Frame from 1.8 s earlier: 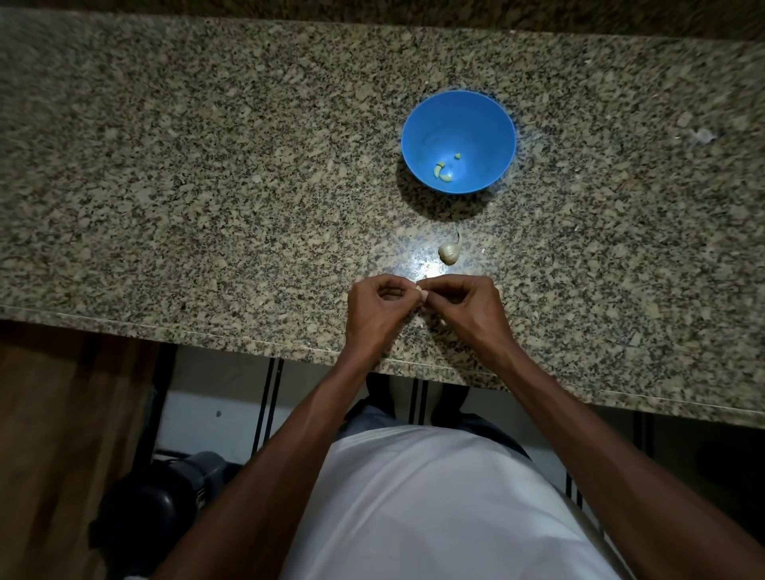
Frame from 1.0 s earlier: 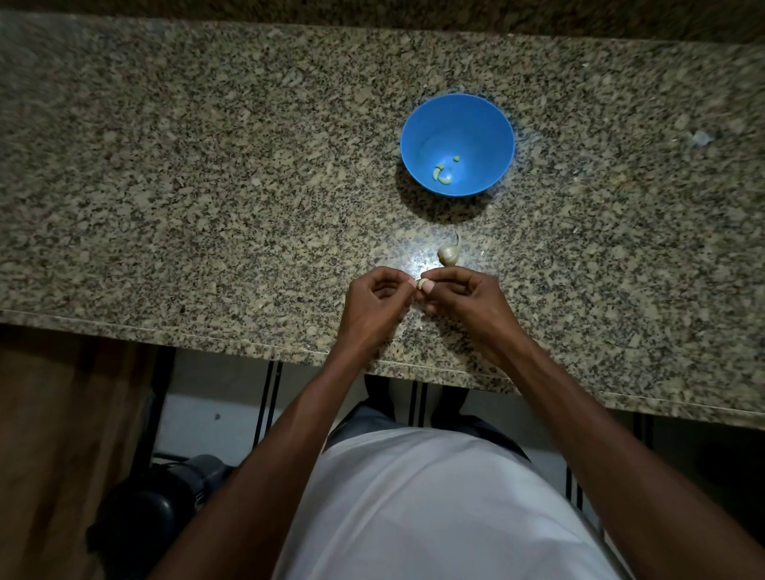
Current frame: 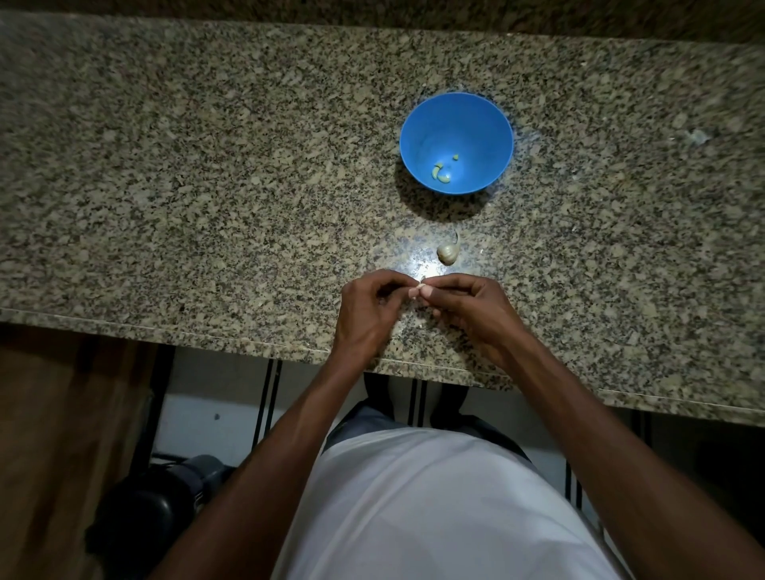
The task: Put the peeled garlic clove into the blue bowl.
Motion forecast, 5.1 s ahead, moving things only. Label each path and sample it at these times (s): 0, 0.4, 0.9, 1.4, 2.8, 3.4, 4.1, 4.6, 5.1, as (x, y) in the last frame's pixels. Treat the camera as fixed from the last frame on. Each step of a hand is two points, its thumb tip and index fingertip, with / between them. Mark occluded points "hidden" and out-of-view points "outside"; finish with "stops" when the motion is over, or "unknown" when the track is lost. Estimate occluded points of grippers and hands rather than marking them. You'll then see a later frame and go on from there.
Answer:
small peeled garlic clove: (420, 286) (418, 287) (420, 289) (484, 244) (482, 251) stops
garlic skin scraps: hidden hidden hidden (417, 286) (417, 286) (419, 293) (397, 293) (390, 297) (375, 290)
left hand: (409, 290)/(413, 283) (410, 290)/(413, 287) (406, 285)/(404, 286) (388, 283)/(402, 276) (371, 302)/(374, 262) (397, 302)/(406, 302) (381, 299)/(381, 301) (377, 301)/(375, 303) (364, 300)/(363, 299)
right hand: (424, 294)/(423, 289) (420, 293)/(422, 286) (425, 296)/(420, 287) (487, 244)/(484, 238) (442, 304)/(434, 306) (412, 317)/(408, 323) (434, 295)/(427, 299) (426, 331)/(419, 335) (383, 294)/(380, 297)

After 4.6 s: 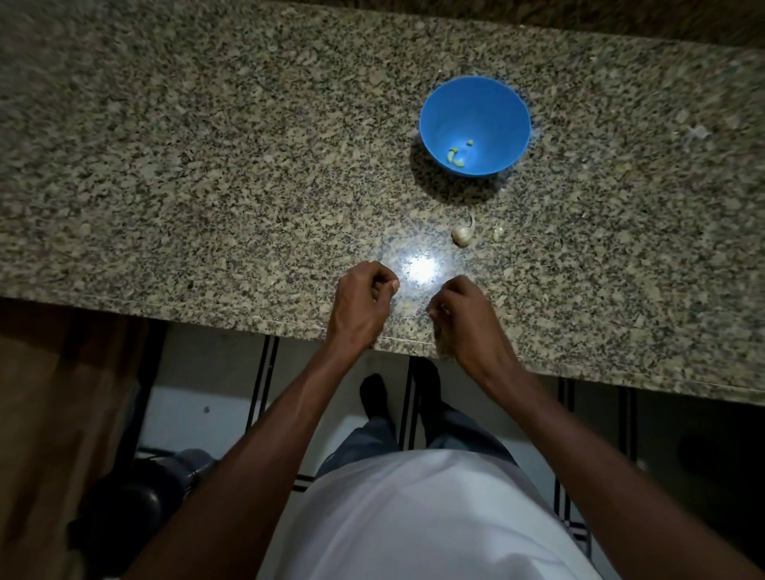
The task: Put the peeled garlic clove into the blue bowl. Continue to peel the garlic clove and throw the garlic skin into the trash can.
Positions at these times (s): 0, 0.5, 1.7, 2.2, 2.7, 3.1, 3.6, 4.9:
garlic skin scraps: (397, 283) (382, 276) outside outside hidden hidden hidden hidden
left hand: (394, 280)/(392, 283) (380, 279)/(379, 279) outside outside outside (116, 562)/(122, 560) (100, 552)/(114, 536) (306, 261)/(306, 245)
right hand: (441, 311)/(434, 315) (400, 273)/(397, 276) outside outside outside (108, 531)/(111, 530) (106, 545)/(104, 538) (423, 252)/(434, 231)

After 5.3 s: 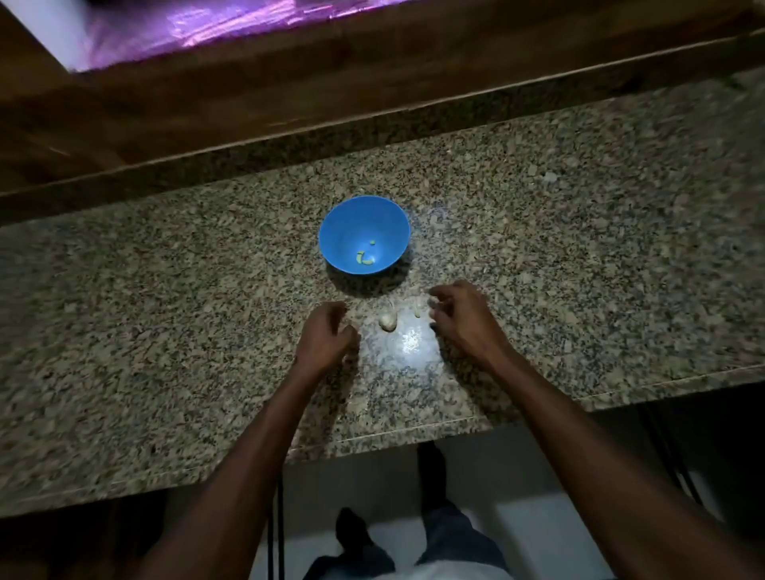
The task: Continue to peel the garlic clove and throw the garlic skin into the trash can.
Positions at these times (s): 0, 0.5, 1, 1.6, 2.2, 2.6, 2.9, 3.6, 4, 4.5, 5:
small peeled garlic clove: (417, 312) (415, 290) (414, 266) (376, 258) stops
garlic bulb with stem: (388, 322) (388, 322) (388, 322) (382, 316) (373, 328) (375, 332) (375, 329) (376, 336) (375, 337) (373, 337) (378, 325)
left hand: (359, 326)/(345, 311) (351, 326)/(344, 310) (352, 323)/(346, 310) (385, 324)/(380, 315) (360, 331)/(362, 328) (369, 332)/(363, 331) (370, 331)/(363, 331) (370, 338)/(364, 337) (370, 341)/(365, 340) (370, 340)/(365, 338) (353, 341)/(353, 341)
right hand: (435, 309)/(432, 293) (431, 319)/(426, 319) (412, 268)/(417, 261) (380, 241)/(378, 239) (374, 330)/(371, 321) (369, 334)/(373, 325) (372, 331)/(375, 323) (374, 340)/(376, 331) (373, 341)/(377, 329) (373, 339)/(378, 329) (381, 322)/(375, 313)

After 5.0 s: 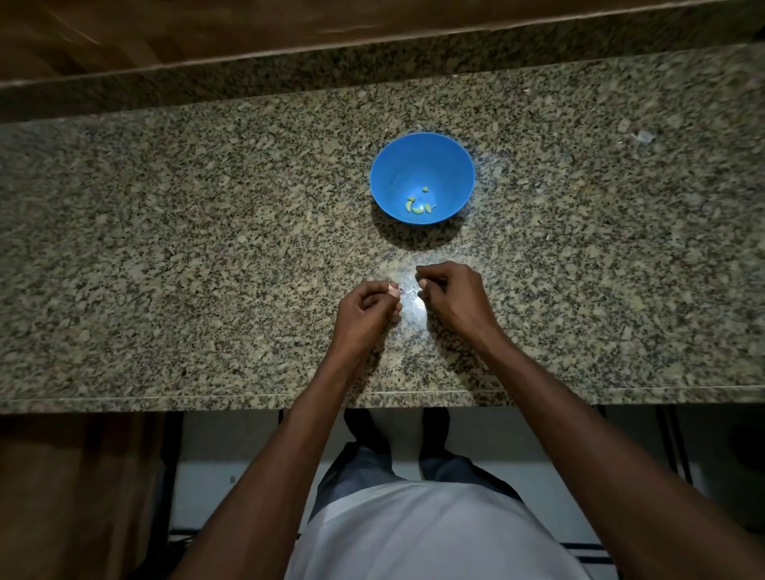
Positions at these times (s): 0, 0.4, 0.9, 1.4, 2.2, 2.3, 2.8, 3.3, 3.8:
garlic bulb with stem: (421, 281) (402, 289) (420, 268) (419, 279) stops
yellowish garlic clove: (394, 291) (391, 297) (390, 301) (405, 299) (408, 304) (409, 304) (407, 301) (415, 305) (429, 304)
left hand: (395, 295)/(393, 294) (385, 299)/(396, 301) (383, 302)/(382, 298) (403, 305)/(398, 300) (407, 308)/(403, 304) (406, 307)/(404, 303) (402, 298)/(397, 297) (412, 311)/(405, 301) (386, 313)/(387, 296)
right hand: (426, 279)/(420, 268) (403, 292)/(384, 272) (417, 274)/(411, 262) (407, 305)/(409, 298) (407, 308)/(410, 305) (409, 308)/(412, 305) (407, 306)/(414, 299) (412, 309)/(413, 299) (439, 306)/(435, 312)

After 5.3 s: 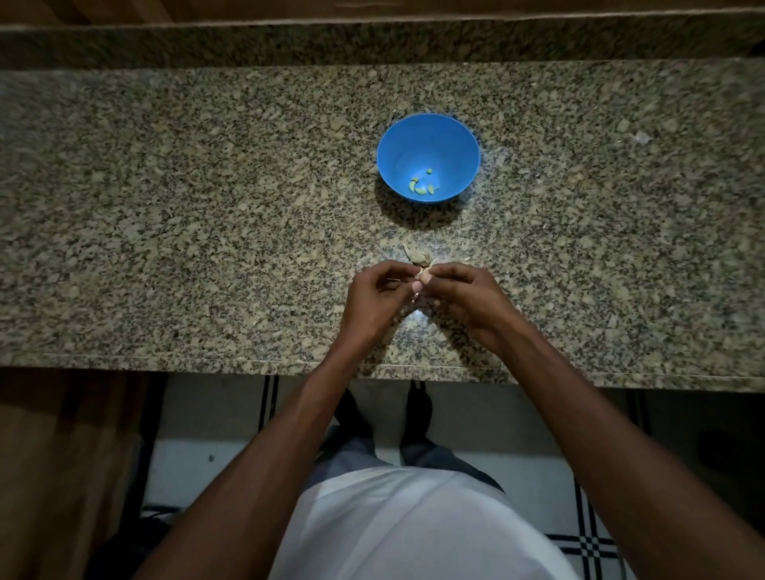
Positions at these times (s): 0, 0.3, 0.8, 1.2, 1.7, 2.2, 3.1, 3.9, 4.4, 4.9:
yellowish garlic clove: (422, 276) (421, 278) (413, 282) (413, 271) (413, 272) (414, 269) (464, 248) stops
left hand: (417, 286)/(415, 274) (413, 284)/(412, 281) (406, 285)/(408, 286) (409, 274)/(408, 276) (404, 270)/(402, 273) (406, 267)/(402, 268) (391, 278)/(388, 276) (395, 287)/(393, 273) (396, 289)/(395, 274) (390, 310)/(409, 283)
right hand: (424, 281)/(426, 278) (423, 278)/(417, 283) (422, 283)/(420, 280) (415, 276)/(420, 268) (416, 277)/(421, 266) (413, 276)/(417, 268) (489, 263)/(482, 256) (437, 247)/(435, 237) (431, 253)/(432, 251) (453, 293)/(441, 291)

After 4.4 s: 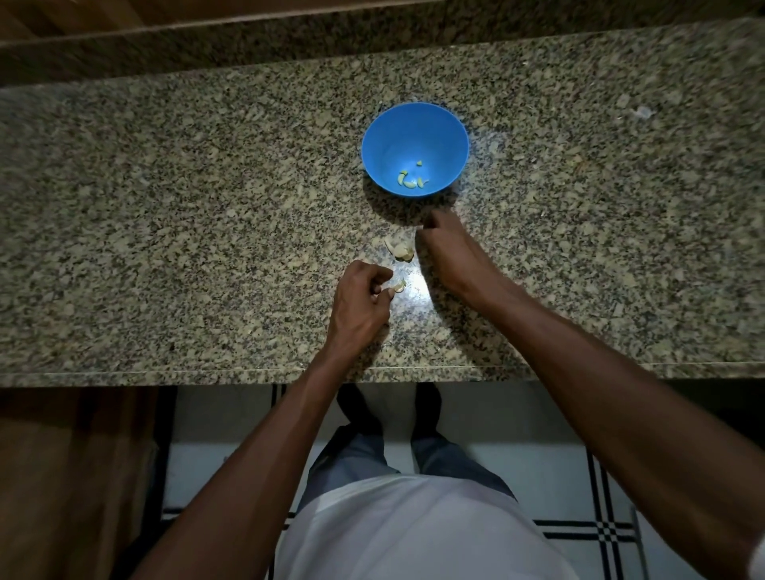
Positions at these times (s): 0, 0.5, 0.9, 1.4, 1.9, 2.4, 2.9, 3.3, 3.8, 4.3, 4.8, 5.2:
garlic skin scraps: (398, 287) (407, 283) (398, 287) (386, 291) (374, 295) (339, 300) (93, 501) outside outside outside hidden hidden
left hand: (391, 288)/(389, 273) (386, 311)/(404, 281) (420, 315)/(418, 280) (396, 321)/(410, 316) (371, 291)/(374, 289) (338, 301)/(340, 304) (97, 497)/(96, 496) outside outside outside outside outside
right hand: (425, 249)/(425, 248) (450, 289)/(438, 288) (479, 277)/(461, 282) (468, 281)/(457, 282) (480, 247)/(469, 256) (398, 295)/(400, 309) (127, 460)/(113, 476) outside outside outside outside outside

